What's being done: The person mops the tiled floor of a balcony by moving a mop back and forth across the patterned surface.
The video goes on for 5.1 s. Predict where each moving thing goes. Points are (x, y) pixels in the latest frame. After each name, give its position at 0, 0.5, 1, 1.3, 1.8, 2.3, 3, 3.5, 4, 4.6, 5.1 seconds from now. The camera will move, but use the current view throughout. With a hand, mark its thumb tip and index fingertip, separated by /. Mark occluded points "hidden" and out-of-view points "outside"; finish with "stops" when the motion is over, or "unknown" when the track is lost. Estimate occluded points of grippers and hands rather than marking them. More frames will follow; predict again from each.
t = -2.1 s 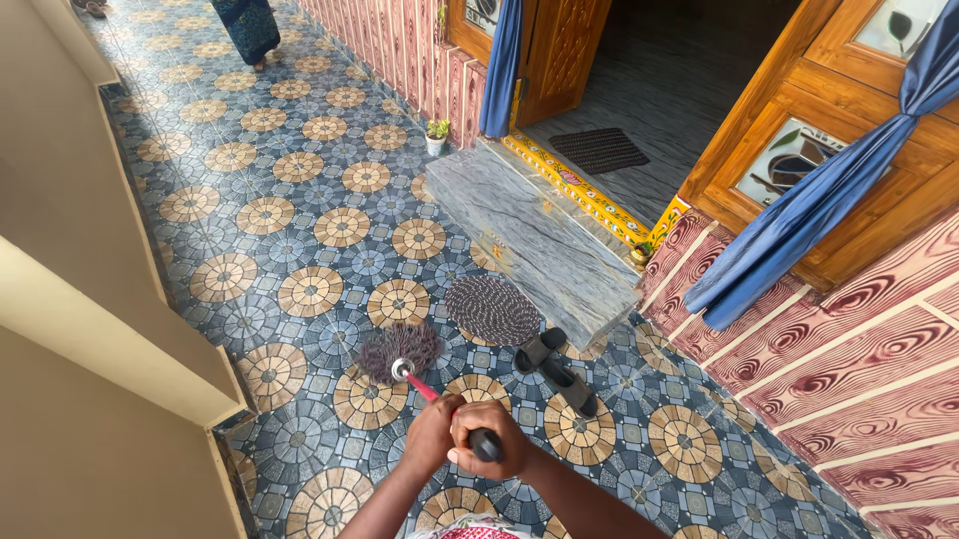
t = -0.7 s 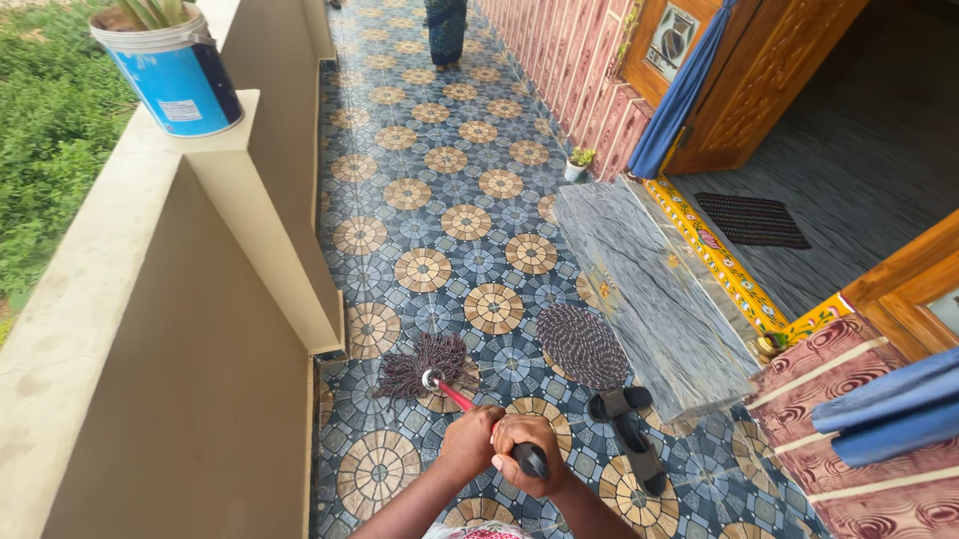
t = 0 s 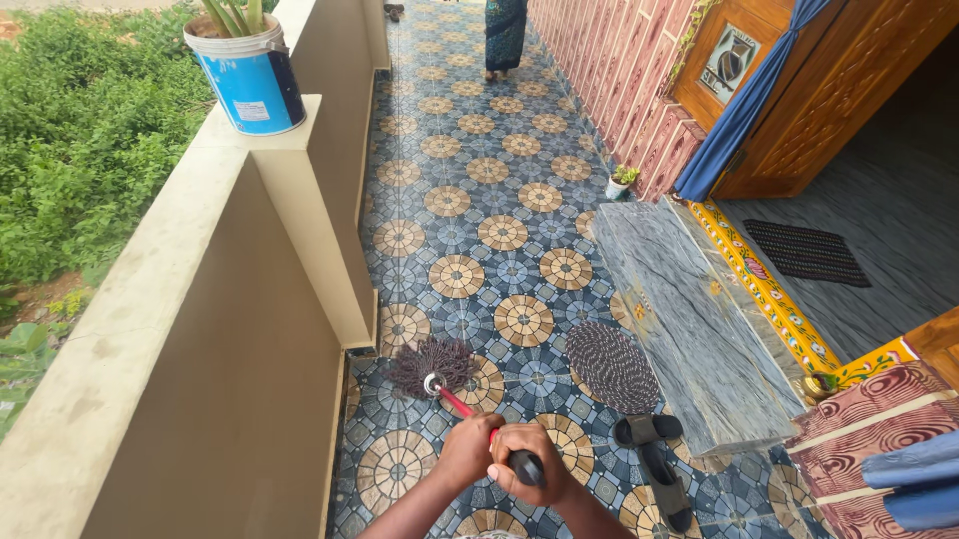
red-handled string mop: (447, 395) (424, 370) (412, 408) (408, 383) (399, 391) (390, 378) (393, 404) (391, 383) (388, 394) (384, 397) (420, 411)
left hand: (501, 444)/(501, 431) (461, 428)/(458, 418) (470, 447)/(467, 435) (453, 437)/(452, 420) (449, 438)/(448, 419) (429, 434)/(426, 421) (442, 447)/(441, 424) (434, 433)/(432, 420) (437, 439)/(435, 420) (437, 444)/(434, 424) (469, 457)/(463, 442)
right hand: (495, 472)/(510, 465) (441, 463)/(454, 456) (456, 476)/(473, 468) (437, 469)/(452, 462) (433, 469)/(448, 460) (403, 471)/(420, 462) (420, 477)/(437, 471) (414, 468)/(428, 460) (416, 474)/(432, 467) (418, 479)/(434, 470) (442, 486)/(463, 479)

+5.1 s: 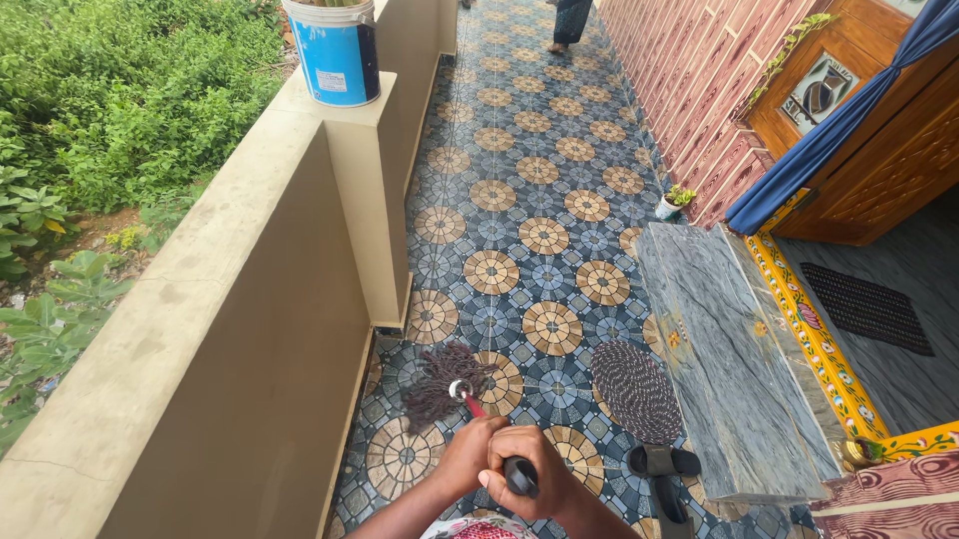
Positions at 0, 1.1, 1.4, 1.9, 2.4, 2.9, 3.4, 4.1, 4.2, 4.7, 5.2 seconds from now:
red-handled string mop: (469, 401) (597, 324) (587, 285) (570, 240) (557, 215) (517, 211) (494, 209) (571, 205) (574, 205) (590, 207) (576, 223)
left hand: (508, 454)/(504, 438) (613, 383)/(609, 373) (599, 353)/(593, 347) (586, 311)/(579, 307) (567, 273)/(567, 270) (533, 255)/(530, 253) (529, 258)/(528, 251) (605, 241)/(600, 237) (608, 244)/(601, 240) (628, 248)/(613, 245) (622, 263)/(604, 263)
right hand: (487, 481)/(508, 478) (609, 395)/(626, 393) (587, 375)/(600, 368) (575, 322)/(584, 314) (555, 272)/(568, 264) (524, 255)/(535, 245) (548, 245)/(553, 239) (616, 212)/(624, 210) (618, 212)/(626, 211) (641, 222)/(647, 218) (665, 224)/(667, 221)

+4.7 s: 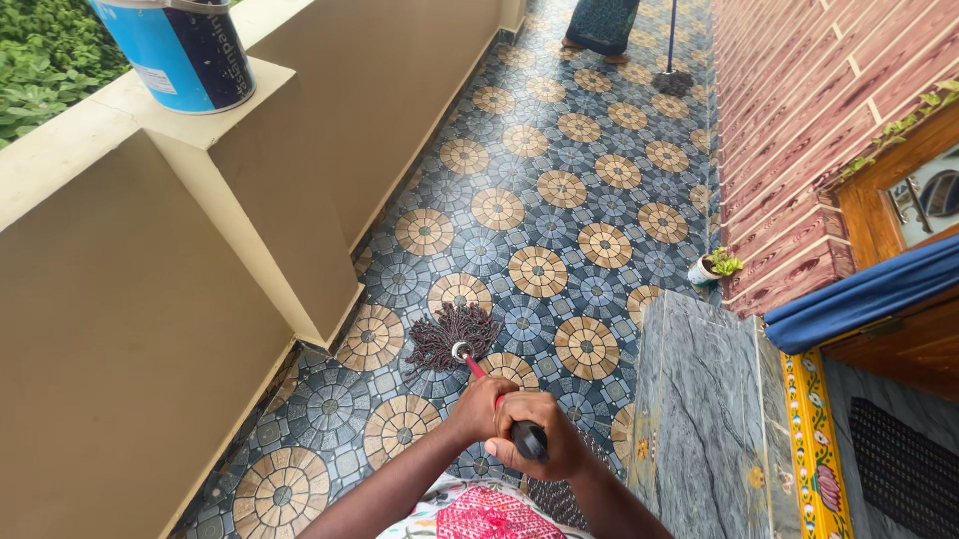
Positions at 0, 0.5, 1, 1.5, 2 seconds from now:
red-handled string mop: (472, 364) (420, 403) (323, 443) (306, 497) outside
left hand: (520, 425)/(511, 405) (494, 452)/(479, 438) (411, 448)/(403, 439) (406, 516)/(389, 515) outside
right hand: (493, 450)/(510, 441) (493, 503)/(511, 484) (399, 501)/(413, 491) outside outside

